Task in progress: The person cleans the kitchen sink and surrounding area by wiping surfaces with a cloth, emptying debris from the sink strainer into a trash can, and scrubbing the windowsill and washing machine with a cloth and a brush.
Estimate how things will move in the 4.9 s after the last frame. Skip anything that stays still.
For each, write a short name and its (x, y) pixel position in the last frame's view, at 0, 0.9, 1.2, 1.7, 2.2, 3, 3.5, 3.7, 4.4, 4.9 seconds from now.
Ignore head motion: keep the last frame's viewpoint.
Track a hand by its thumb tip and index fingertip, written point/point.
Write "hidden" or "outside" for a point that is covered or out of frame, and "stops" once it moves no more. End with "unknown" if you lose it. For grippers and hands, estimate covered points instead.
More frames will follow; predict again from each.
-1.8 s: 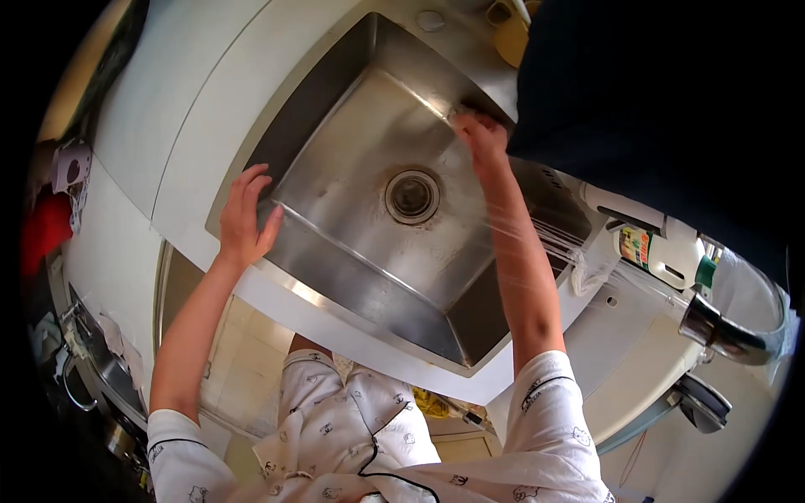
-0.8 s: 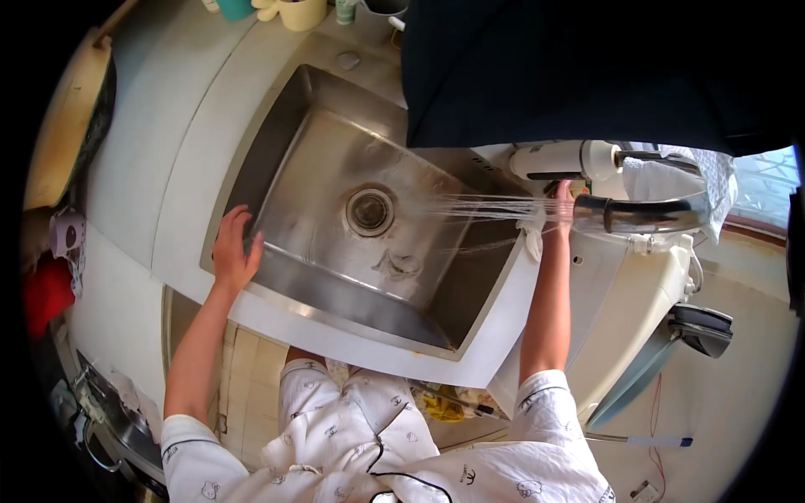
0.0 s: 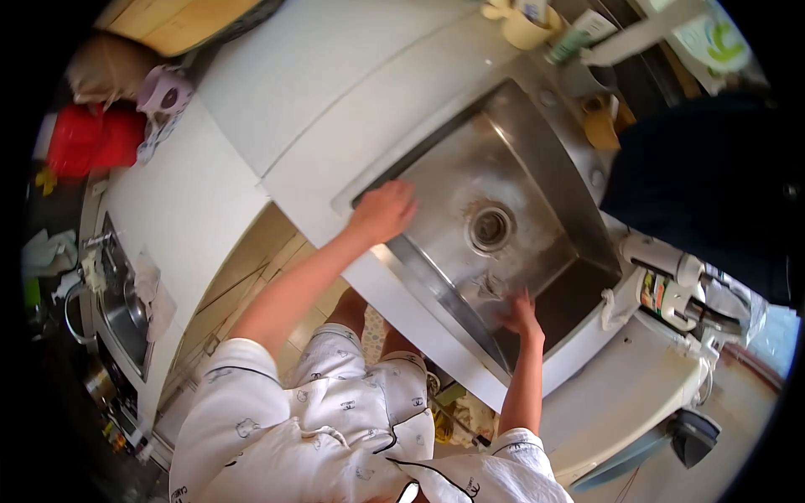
trash can with red liner: hidden (280, 445) (280, 445) (280, 445) (280, 445) (282, 444) (265, 435) (275, 432) (323, 381) (356, 297)
left hand: (410, 204)/(410, 187) (355, 366)/(339, 348) (293, 424)/(294, 418) (275, 457)/(272, 451) (288, 468)/(290, 464) (290, 447)/(290, 443) (278, 446)/(278, 447) (281, 449)/(279, 448) (301, 406)/(300, 400) (334, 318)/(331, 313)
right hand: (506, 310)/(508, 293) (433, 321)/(448, 283) (244, 428)/(227, 415) (266, 501)/(263, 498) (244, 499)/(244, 496) (265, 477)/(265, 474) (264, 475)/(263, 473) (270, 479)/(268, 476) (343, 478)/(345, 472) (479, 325)/(483, 317)

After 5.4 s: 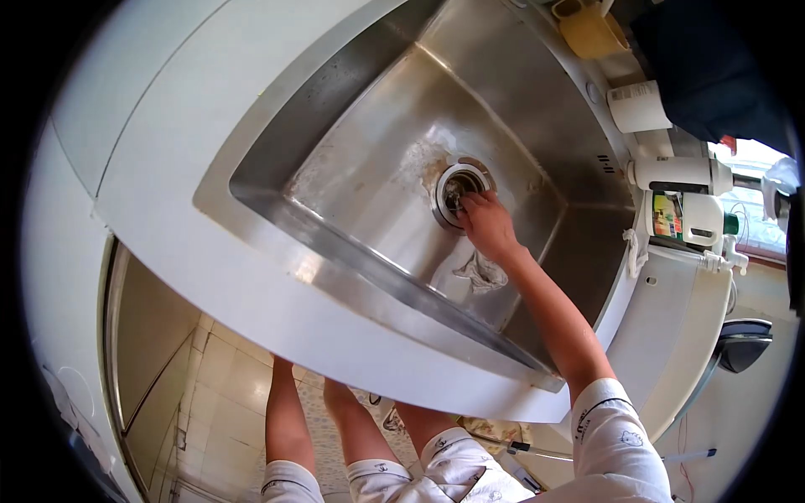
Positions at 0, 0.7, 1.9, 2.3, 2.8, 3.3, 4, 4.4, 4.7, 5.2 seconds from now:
trash can with red liner: (287, 344) (261, 348) (273, 325) stops
metal sink strainer basket: (459, 194) (467, 196) (247, 394) (251, 370) (264, 369) (266, 372) (259, 381) (278, 346) (273, 358) (275, 381)
left hand: (294, 334)/(284, 328) (281, 363)/(282, 359) (263, 419)/(234, 384) (271, 377)/(248, 356) (279, 377)/(254, 358) (283, 380)/(258, 361) (275, 385)/(247, 368) (291, 351)/(265, 337) (288, 362)/(258, 352) (292, 385)/(260, 374)
right hand: (463, 213)/(463, 209) (471, 215)/(473, 210) (270, 397)/(265, 396) (258, 371)/(262, 370) (268, 359)/(278, 364) (278, 336)/(278, 346) (295, 320)/(295, 321) (300, 333)/(301, 330) (305, 342)/(309, 341) (273, 340)/(279, 339)

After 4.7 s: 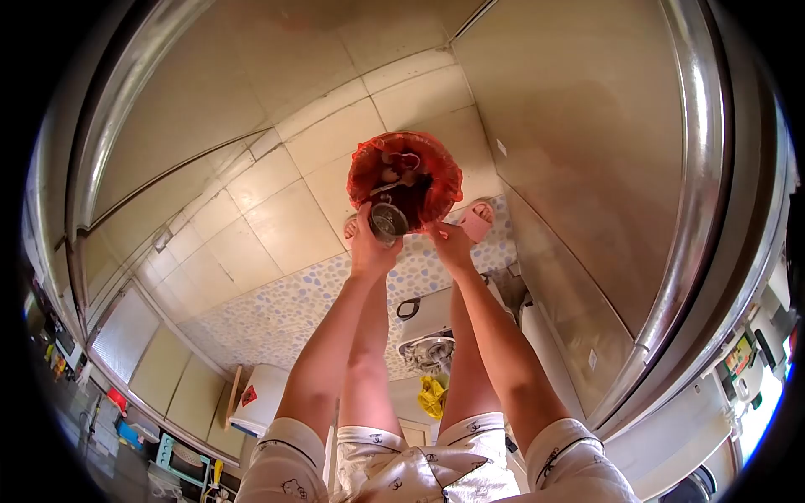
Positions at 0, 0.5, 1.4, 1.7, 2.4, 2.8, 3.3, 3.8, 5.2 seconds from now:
metal sink strainer basket: (387, 223) (381, 254) (402, 202) (398, 204) (379, 263) (382, 265) (377, 265) (370, 251) (704, 231)
left hand: (400, 239)/(370, 204) (390, 271)/(360, 233) (397, 222)/(396, 191) (393, 226)/(390, 194) (383, 286)/(345, 254) (385, 295)/(350, 257) (384, 290)/(346, 253) (350, 251)/(367, 249) (772, 370)/(763, 357)
right hand: (428, 226)/(428, 228) (403, 203)/(406, 205) (432, 217)/(433, 205) (419, 215)/(425, 204) (383, 251)/(383, 245) (377, 280)/(376, 266) (386, 253)/(394, 250) (414, 237)/(417, 229) (681, 263)/(698, 242)

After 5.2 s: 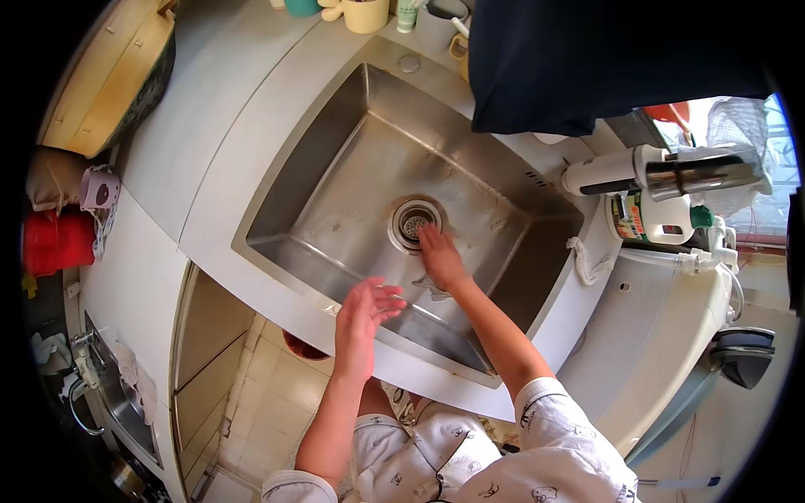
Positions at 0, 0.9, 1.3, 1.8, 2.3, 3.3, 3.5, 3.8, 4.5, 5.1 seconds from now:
small wet grey cloth: (434, 289) (434, 289) (434, 289) (434, 289) (433, 282) (433, 216) (494, 236) (349, 167) (336, 258) (347, 270)
chrome faucet lever: hidden (633, 208) (594, 200) hidden hidden hidden hidden hidden hidden hidden
left hand: (363, 289)/(384, 282) (452, 246)/(470, 244) (478, 190)/(496, 190) (508, 187)/(506, 207) (443, 192)/(458, 198) (378, 225)/(391, 227) (357, 223)/(372, 225) (313, 213)/(325, 212) (279, 209)/(291, 209) (310, 194)/(324, 195)
right hand: (420, 256)/(420, 230) (639, 211)/(622, 223) (598, 195)/(586, 201) (500, 212)/(494, 194) (442, 276)/(442, 267) (437, 220)/(436, 201) (482, 219)/(497, 209) (344, 180)/(336, 160) (347, 260)/(332, 242) (365, 277)/(350, 262)

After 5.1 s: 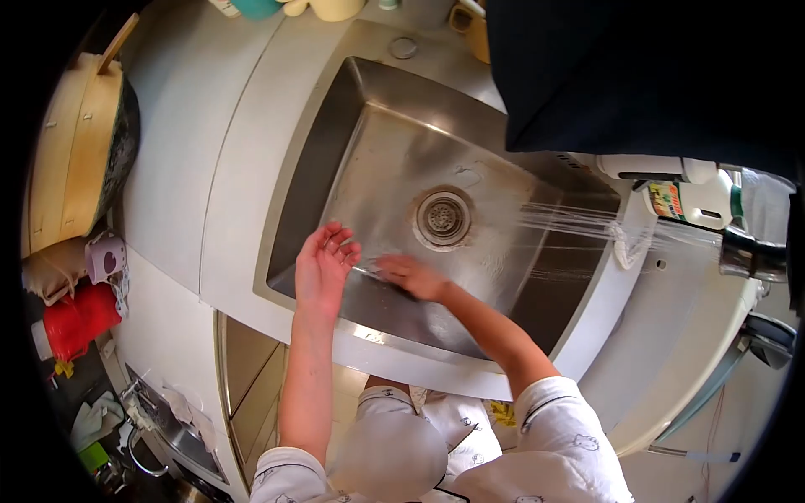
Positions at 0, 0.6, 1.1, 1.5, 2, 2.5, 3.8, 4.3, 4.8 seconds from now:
small wet grey cloth: (376, 268) (500, 278) (563, 270) (531, 288) (442, 305) (535, 205) (297, 388) hidden hidden
white wiping cloth: (629, 245) (629, 245) (629, 245) (629, 245) (629, 245) (629, 245) (614, 243) (626, 256) (462, 326)
left hand: (321, 230)/(337, 226) (426, 245)/(439, 248) (426, 252)/(438, 255) (404, 256)/(416, 259) (441, 273)/(444, 276) (531, 183)/(539, 199) (279, 383)/(283, 379) (300, 370)/(294, 368) (466, 353)/(461, 338)
right hand: (397, 284)/(379, 271) (505, 289)/(515, 269) (552, 293)/(553, 279) (520, 307)/(524, 301) (447, 297)/(451, 287) (635, 191)/(642, 184) (611, 266)/(624, 250) (630, 264)/(635, 261) (486, 336)/(478, 327)

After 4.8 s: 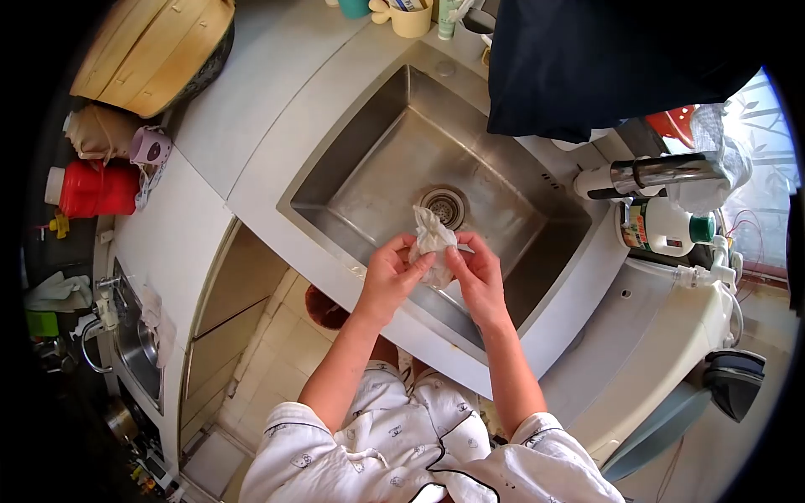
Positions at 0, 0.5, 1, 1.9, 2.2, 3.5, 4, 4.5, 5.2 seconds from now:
white wiping cloth: (434, 241) (347, 226) (277, 191) (443, 66) hidden (582, 270) (609, 224) (625, 249) (594, 281)
white detergent jug with green cap: (662, 226) (662, 226) (662, 226) (662, 226) (662, 226) (662, 226) (663, 272) (640, 332) (654, 369)
left hand: (432, 253)/(431, 247) (318, 207)/(315, 199) (270, 207)/(249, 192) (465, 86)/(458, 63) (509, 141)/(511, 128) (571, 288)/(590, 270) (605, 244)/(612, 219) (617, 260)/(630, 254) (588, 296)/(602, 291)
right hand: (450, 247)/(445, 244) (375, 218)/(380, 203) (326, 202)/(328, 191) (453, 237)/(449, 233) (523, 238)/(519, 232) (658, 260)/(680, 273) (654, 280)/(661, 280) (619, 353)/(639, 355) (639, 388)/(650, 382)

